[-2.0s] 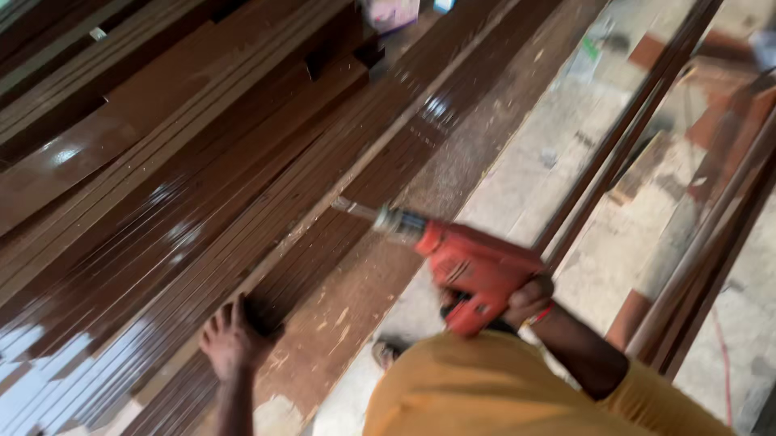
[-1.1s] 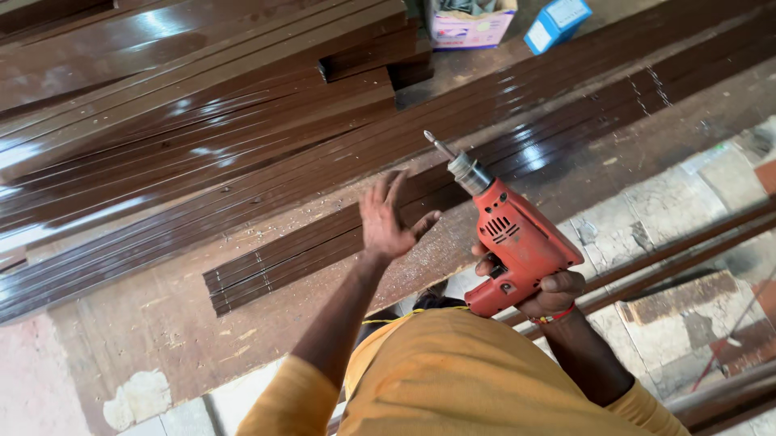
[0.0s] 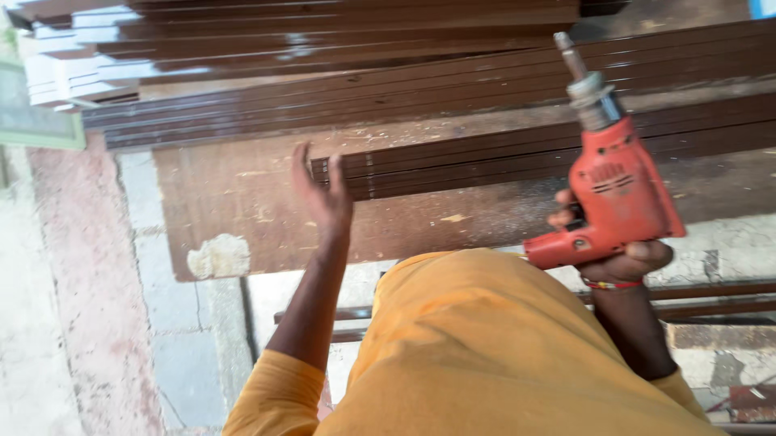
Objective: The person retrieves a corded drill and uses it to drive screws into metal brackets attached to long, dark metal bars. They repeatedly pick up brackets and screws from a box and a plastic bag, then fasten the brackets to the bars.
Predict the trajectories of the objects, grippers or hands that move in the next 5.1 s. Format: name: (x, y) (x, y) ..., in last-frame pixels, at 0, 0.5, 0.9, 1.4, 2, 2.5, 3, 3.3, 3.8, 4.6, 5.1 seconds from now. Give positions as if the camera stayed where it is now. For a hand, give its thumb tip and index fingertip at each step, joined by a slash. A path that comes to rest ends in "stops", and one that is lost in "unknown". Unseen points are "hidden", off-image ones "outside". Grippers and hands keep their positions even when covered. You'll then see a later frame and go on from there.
red corded drill: (616, 194) (606, 192) (600, 193) (363, 185) (303, 207) (300, 223) (313, 209) (317, 200) stops
open cardboard box of metal brackets: outside outside outside outside outside outside (392, 45) (329, 33) (340, 38) stops
small white and blue screw box: hidden hidden hidden hidden hidden hidden hidden hidden (370, 231) (399, 169) (344, 270)
long dark brown metal bar: (546, 170) (542, 162) (670, 139) (567, 119) stops
long dark brown metal bar: (543, 143) (538, 132) (671, 105) (546, 77) stops
left hand: (336, 155)/(302, 141) (348, 168)/(326, 158) (421, 158)/(397, 140) (358, 172)/(368, 159) (320, 213)/(279, 194) (333, 194)/(293, 171) (336, 237)/(303, 215) (318, 298)/(290, 295) (417, 268)/(405, 272) (434, 177)/(389, 174) (423, 280)/(354, 292)
right hand: (634, 246)/(597, 177) (625, 244)/(590, 184) (625, 242)/(580, 170) (426, 243)/(409, 183) outside (656, 19)/(663, 7) (443, 101)/(452, 93) (383, 88)/(369, 68) (447, 247)/(435, 255) (475, 225)/(462, 224) (389, 276)/(366, 228)

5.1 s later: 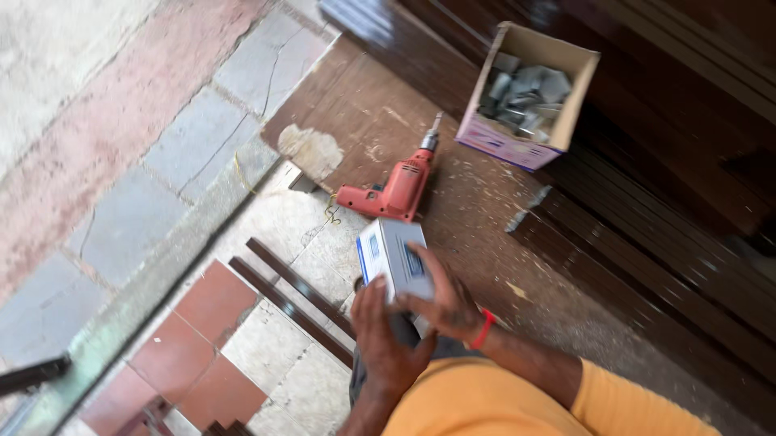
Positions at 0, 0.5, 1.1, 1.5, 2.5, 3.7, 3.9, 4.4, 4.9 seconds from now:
small white and blue screw box: (394, 259) (473, 206) (606, 161) (569, 139) (575, 135) (594, 130) (589, 131) (582, 141) (577, 145)
left hand: (430, 323)/(382, 282) (396, 226)/(393, 175) (473, 158)/(473, 145) (483, 181)/(500, 156) (506, 185)/(551, 156) (519, 184)/(556, 159) (526, 181)/(570, 152) (517, 179)/(515, 144) (531, 166)/(512, 149)
right hand: (407, 296)/(418, 246) (483, 262)/(510, 199) (598, 195)/(620, 148) (566, 164)/(574, 131) (564, 166)/(564, 120) (605, 138)/(603, 137) (596, 161)/(589, 156) (612, 172)/(619, 162) (619, 157)/(624, 153)

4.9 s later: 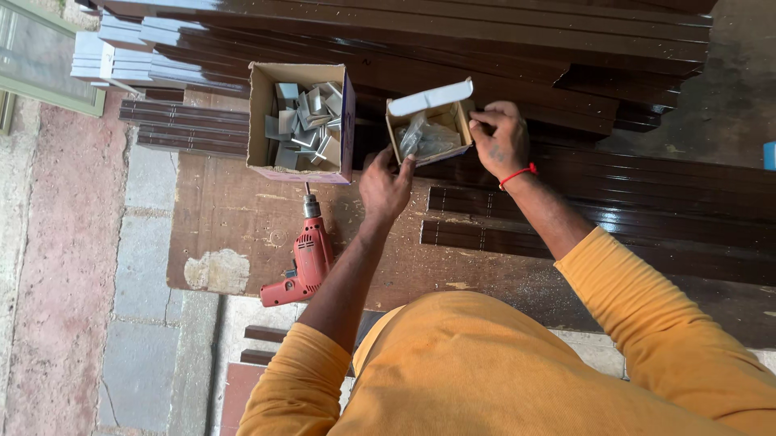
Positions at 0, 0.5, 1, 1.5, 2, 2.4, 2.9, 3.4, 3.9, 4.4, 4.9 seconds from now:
small white and blue screw box: (430, 126) (431, 128) (436, 119) (448, 120) outside hidden hidden hidden hidden hidden hidden
clear plastic bag of screws: (427, 136) (424, 138) (421, 141) (486, 91) (595, 164) (511, 156) (426, 144) (426, 145) (433, 143) (417, 137) (415, 141)
left hand: (409, 158)/(388, 148) (407, 154)/(384, 143) (409, 164)/(399, 109) (426, 174)/(409, 111) (419, 7)/outside (485, 176)/(489, 170) (404, 172)/(412, 128) (417, 171)/(419, 129) (410, 173)/(414, 126) (414, 167)/(411, 120) (417, 176)/(406, 127)
right hand: (469, 117)/(471, 111) (466, 117)/(473, 113) (436, 153)/(439, 137) (537, 68)/(526, 64) (658, 151)/(646, 136) (540, 145)/(533, 143) (448, 142)/(441, 138) (431, 140)/(432, 140) (465, 156)/(462, 153) (423, 160)/(423, 149) (421, 158)/(418, 141)

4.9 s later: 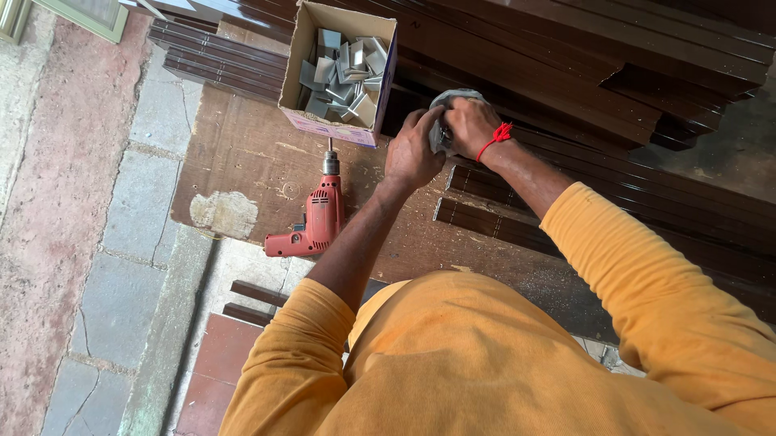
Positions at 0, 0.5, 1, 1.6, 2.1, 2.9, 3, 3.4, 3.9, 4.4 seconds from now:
open cardboard box of metal brackets: (339, 73) (339, 73) (338, 72) (474, 157) (644, 126) (741, 52) (746, 18) outside hidden hidden
handful of silver screws: hidden (421, 174) (388, 194) (346, 233) (360, 216) (365, 214) (364, 213) (359, 214) (389, 190) (388, 167)
left hand: (439, 156)/(438, 104) (420, 147)/(424, 142) (377, 167)/(387, 173) (340, 209)/(350, 213) (357, 193)/(366, 196) (363, 192)/(372, 196) (361, 191)/(370, 194) (359, 191)/(367, 191) (391, 171)/(395, 173) (353, 198)/(329, 172)
right hand: (447, 139)/(447, 121) (457, 113)/(454, 101) (372, 108)/(395, 74) (520, 188)/(523, 151) (616, 175)/(652, 170) (736, 109)/outside (747, 70)/outside (644, 16)/outside (475, 195)/(473, 183) (484, 226)/(482, 213)

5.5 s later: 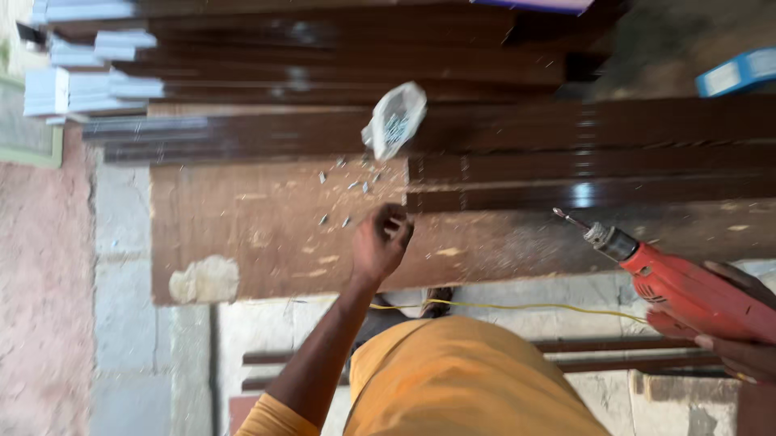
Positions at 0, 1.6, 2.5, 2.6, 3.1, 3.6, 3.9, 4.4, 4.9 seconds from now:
red corded drill: (701, 297) (664, 251) (586, 260) (583, 262) (549, 267) (490, 267) (482, 265) (502, 262) (524, 260)
single silver screw: hidden hidden hidden hidden (333, 230) (386, 215) (378, 216) (388, 206) (422, 188)
right hand: (686, 329)/(674, 256) (674, 304)/(647, 231) (607, 311)/(584, 236) (604, 314)/(581, 238) (573, 318)/(552, 244) (518, 316)/(512, 244) (516, 314)/(503, 243) (532, 312)/(524, 237) (549, 308)/(551, 233)

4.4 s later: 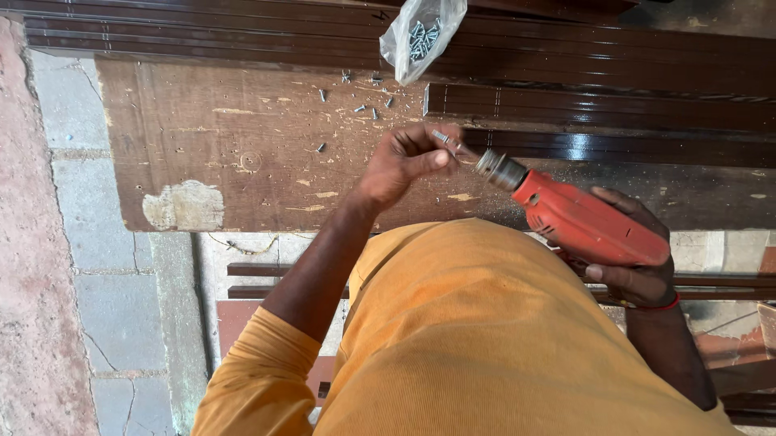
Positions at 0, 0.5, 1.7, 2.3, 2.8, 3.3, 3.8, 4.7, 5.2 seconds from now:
red corded drill: (584, 223) (612, 222) (562, 218) (543, 211) (510, 179) (494, 164) (476, 136) (497, 128) (490, 130)
small silver angle bracket: (449, 142) (451, 142) (429, 145) (424, 145) (432, 145) (431, 145) (438, 143) (446, 146) (447, 145)
single silver screw: (440, 136) (481, 117) (431, 133) (420, 135) (423, 135) (416, 131) hidden hidden hidden
left hand: (444, 158)/(447, 134) (452, 163)/(451, 125) (433, 162)/(428, 126) (427, 161)/(423, 129) (432, 162)/(429, 131) (433, 162)/(429, 131) (437, 163)/(434, 130) (442, 162)/(441, 130) (442, 162)/(441, 129)
right hand: (593, 272)/(599, 192) (613, 271)/(632, 190) (571, 273)/(575, 186) (550, 263)/(555, 185) (532, 223)/(523, 151) (518, 205)/(498, 134) (503, 176)/(473, 112) (539, 154)/(492, 105) (535, 160)/(477, 114)

